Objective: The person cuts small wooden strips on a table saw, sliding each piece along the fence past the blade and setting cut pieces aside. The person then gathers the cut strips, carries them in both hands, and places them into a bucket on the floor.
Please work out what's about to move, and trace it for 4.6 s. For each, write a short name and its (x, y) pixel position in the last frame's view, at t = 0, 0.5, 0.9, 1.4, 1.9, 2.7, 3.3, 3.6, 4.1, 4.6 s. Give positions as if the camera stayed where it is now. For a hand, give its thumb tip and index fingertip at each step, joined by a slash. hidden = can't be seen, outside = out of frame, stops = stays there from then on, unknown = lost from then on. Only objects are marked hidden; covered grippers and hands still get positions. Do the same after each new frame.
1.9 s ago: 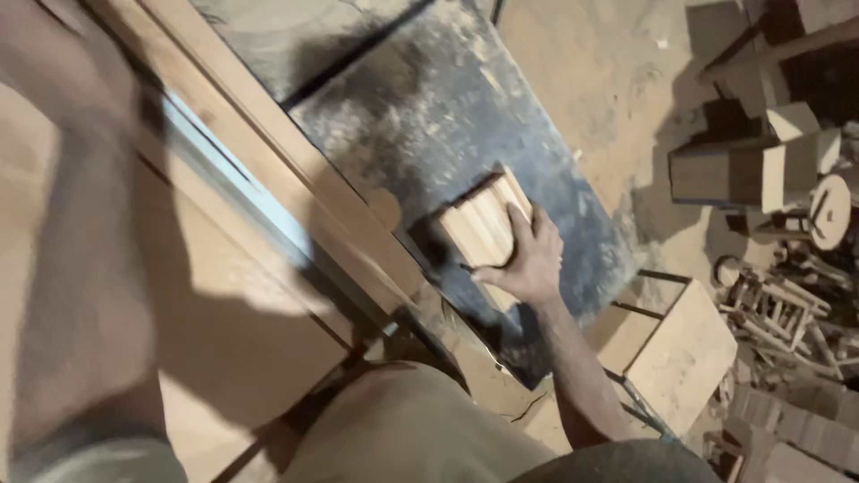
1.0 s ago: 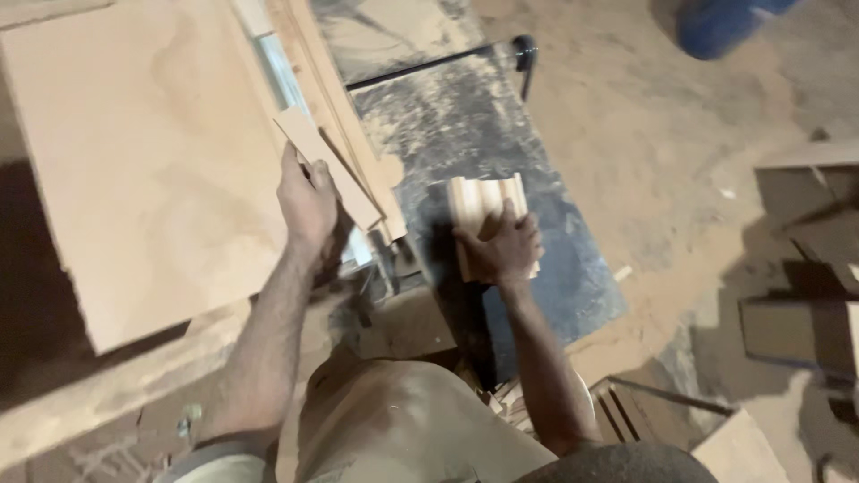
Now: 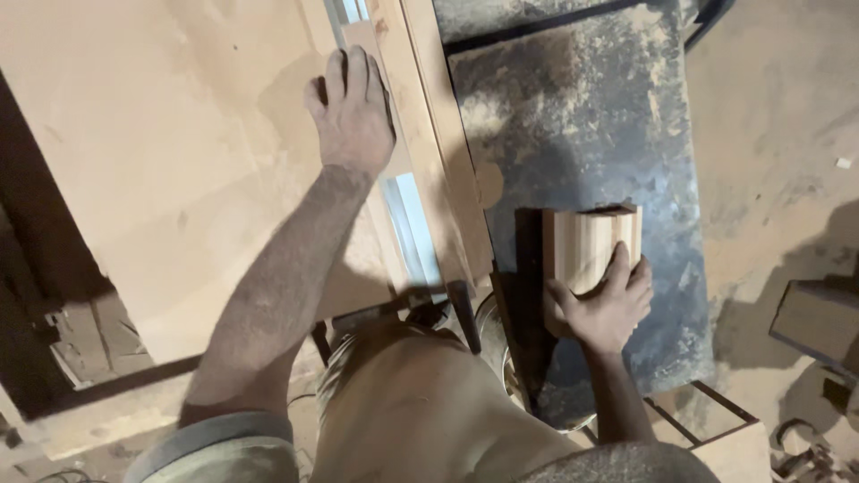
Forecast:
stack of wooden strips: (593, 262) (593, 264) (587, 251) (583, 235) (588, 233) (592, 258) (585, 240) (592, 261) (589, 257) (594, 250)
thin wooden strip: (377, 97) outside outside outside hidden hidden hidden hidden hidden hidden
thin wooden strip: hidden hidden hidden (508, 181) (412, 194) (364, 43) outside outside outside hidden
thin wooden strip: hidden hidden hidden hidden hidden hidden hidden hidden (459, 179) (414, 209)
left hand: (376, 99)/(365, 58) outside (547, 229)/(522, 202) (490, 175)/(489, 152) (416, 196)/(405, 172) (363, 34)/(350, 1) (454, 71)/(457, 65) (572, 254)/(545, 234) (452, 191)/(431, 157) (416, 203)/(401, 176)
right hand: (551, 281)/(626, 246) (548, 287)/(627, 248) (541, 267)/(620, 232) (544, 242)/(613, 209) (546, 243)/(614, 209) (550, 277)/(620, 240) (547, 253)/(620, 219) (553, 273)/(621, 246) (556, 265)/(617, 239) (558, 265)/(619, 234)

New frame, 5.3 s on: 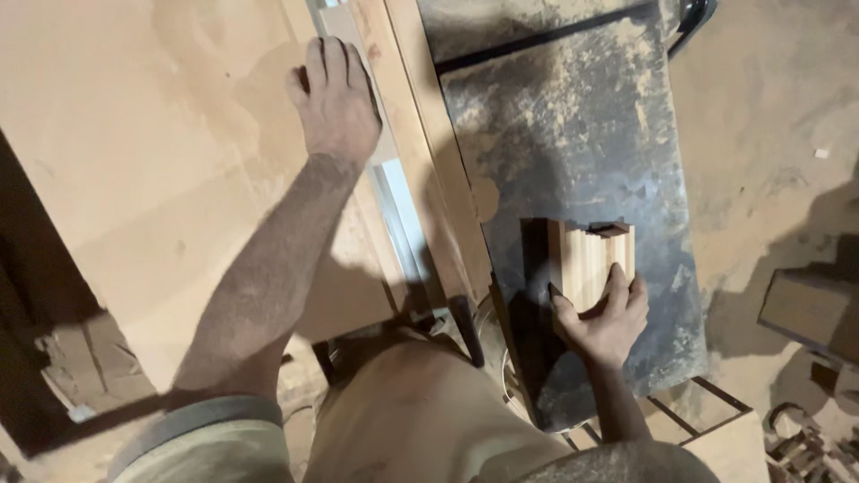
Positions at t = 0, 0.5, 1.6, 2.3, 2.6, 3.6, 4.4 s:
stack of wooden strips: (593, 278) (587, 272) (587, 235) (588, 261) (592, 261) (596, 269) (602, 263)
thin wooden strip: (360, 83) hidden outside hidden hidden hidden hidden
thin wooden strip: hidden hidden (415, 236) (385, 156) (359, 71) outside hidden
right hand: (559, 299)/(618, 267) (556, 288)/(620, 259) (549, 241)/(605, 212) (554, 276)/(609, 245) (556, 277)/(612, 247) (565, 279)/(623, 254) (571, 271)/(623, 245)

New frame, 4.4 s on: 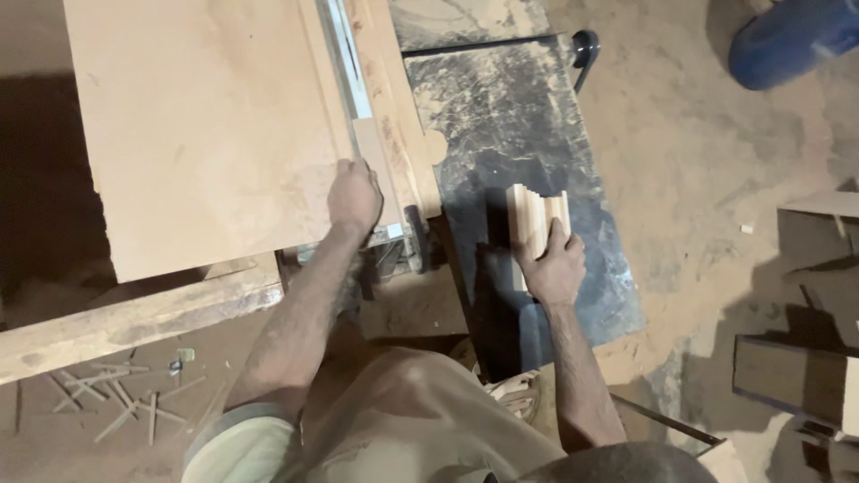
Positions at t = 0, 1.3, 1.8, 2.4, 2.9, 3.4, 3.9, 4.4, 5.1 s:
thin wooden strip: (377, 172) outside outside outside hidden hidden hidden hidden hidden
thin wooden strip: hidden hidden hidden (366, 168) (368, 169) (343, 82) (335, 29) outside hidden
left hand: (369, 172)/(362, 164) outside (511, 232)/(493, 215) (352, 155)/(343, 132) (375, 166)/(366, 145) (347, 77)/(340, 57) unknown
right hand: (516, 244)/(556, 219) (519, 263)/(565, 239) (506, 250)/(555, 221) (507, 231)/(546, 204) (510, 240)/(552, 212) (512, 258)/(550, 226) (511, 246)/(558, 223) (504, 254)/(550, 224) (492, 289)/(548, 257)

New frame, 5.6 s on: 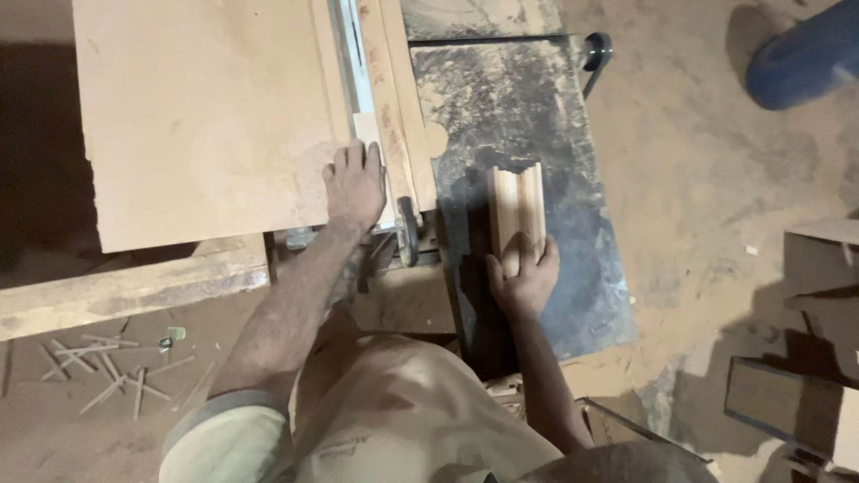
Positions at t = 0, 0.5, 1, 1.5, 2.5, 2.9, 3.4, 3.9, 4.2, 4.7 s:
stack of wooden strips: (517, 217) (518, 235) (520, 254) (535, 237) (534, 212) (536, 219) (542, 236) (539, 248) (534, 232) (535, 215)
thin wooden strip: (373, 169) (358, 117) (335, 18) outside outside hidden hidden hidden hidden hidden
thin wooden strip: hidden hidden hidden hidden (367, 166) (368, 156) (354, 63) outside outside outside
left hand: (377, 170)/(369, 148) (362, 121)/(356, 93) (339, 1)/outside (494, 201)/(488, 194) (357, 155)/(341, 132) (378, 167)/(365, 140) (354, 94)/(350, 65) outside (499, 180)/(481, 175) (491, 178)/(497, 172)
right hand: (491, 258)/(527, 234) (495, 281)/(527, 254) (494, 295)/(529, 269) (499, 270)/(536, 251) (503, 248)/(521, 229) (507, 260)/(531, 237) (512, 276)/(538, 255) (513, 290)/(541, 267) (497, 276)/(534, 251) (496, 255)/(521, 234)

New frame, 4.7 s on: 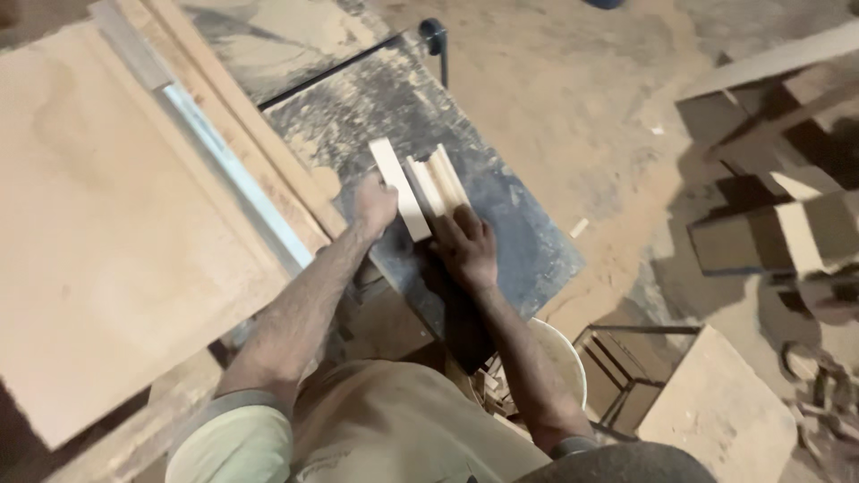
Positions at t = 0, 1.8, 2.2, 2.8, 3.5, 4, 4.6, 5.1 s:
stack of wooden strips: (443, 196) (461, 224) (447, 204) (437, 194) (442, 197) (453, 211) (449, 208) (444, 195)
thin wooden strip: (400, 189) hidden (144, 59) (144, 59) hidden hidden hidden hidden
thin wooden strip: hidden hidden hidden (256, 185) (270, 225) (199, 125) (137, 64) (137, 64)
right hand: (429, 247)/(440, 218) (465, 265)/(471, 237) (445, 252)/(453, 222) (436, 234)/(439, 216) (448, 239)/(448, 214) (455, 254)/(461, 230) (457, 256)/(459, 230) (434, 256)/(436, 210)

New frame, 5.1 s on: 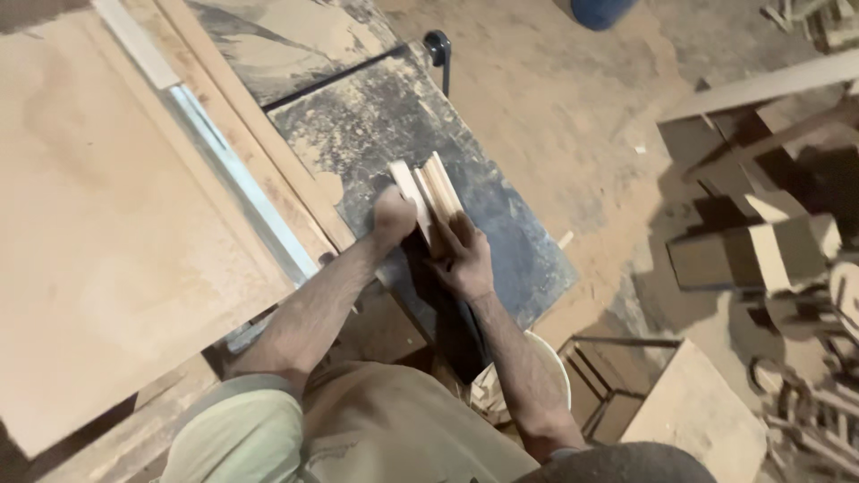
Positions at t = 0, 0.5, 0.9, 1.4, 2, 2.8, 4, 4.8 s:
stack of wooden strips: (444, 204) (434, 196) (439, 205) (447, 220) (449, 218) (433, 212) (446, 233) (430, 224)
thin wooden strip: (413, 204) (280, 228) (272, 225) (216, 148) (154, 68) (155, 74) (155, 74) hidden
thin wooden strip: hidden hidden hidden hidden hidden (294, 182) (219, 153) (136, 44)
left hand: (416, 186)/(411, 181) (270, 225)/(257, 205) (277, 223)/(261, 203) (221, 150)/(205, 130) (203, 72)/(180, 52) (276, 186)/(248, 159) (227, 168)/(209, 140) (340, 188)/(338, 163)
right hand: (431, 263)/(436, 218) (436, 240)/(433, 216) (448, 243)/(452, 217) (455, 255)/(460, 232) (454, 257)/(464, 235) (435, 258)/(436, 232) (453, 274)/(452, 249) (429, 262)/(443, 238)

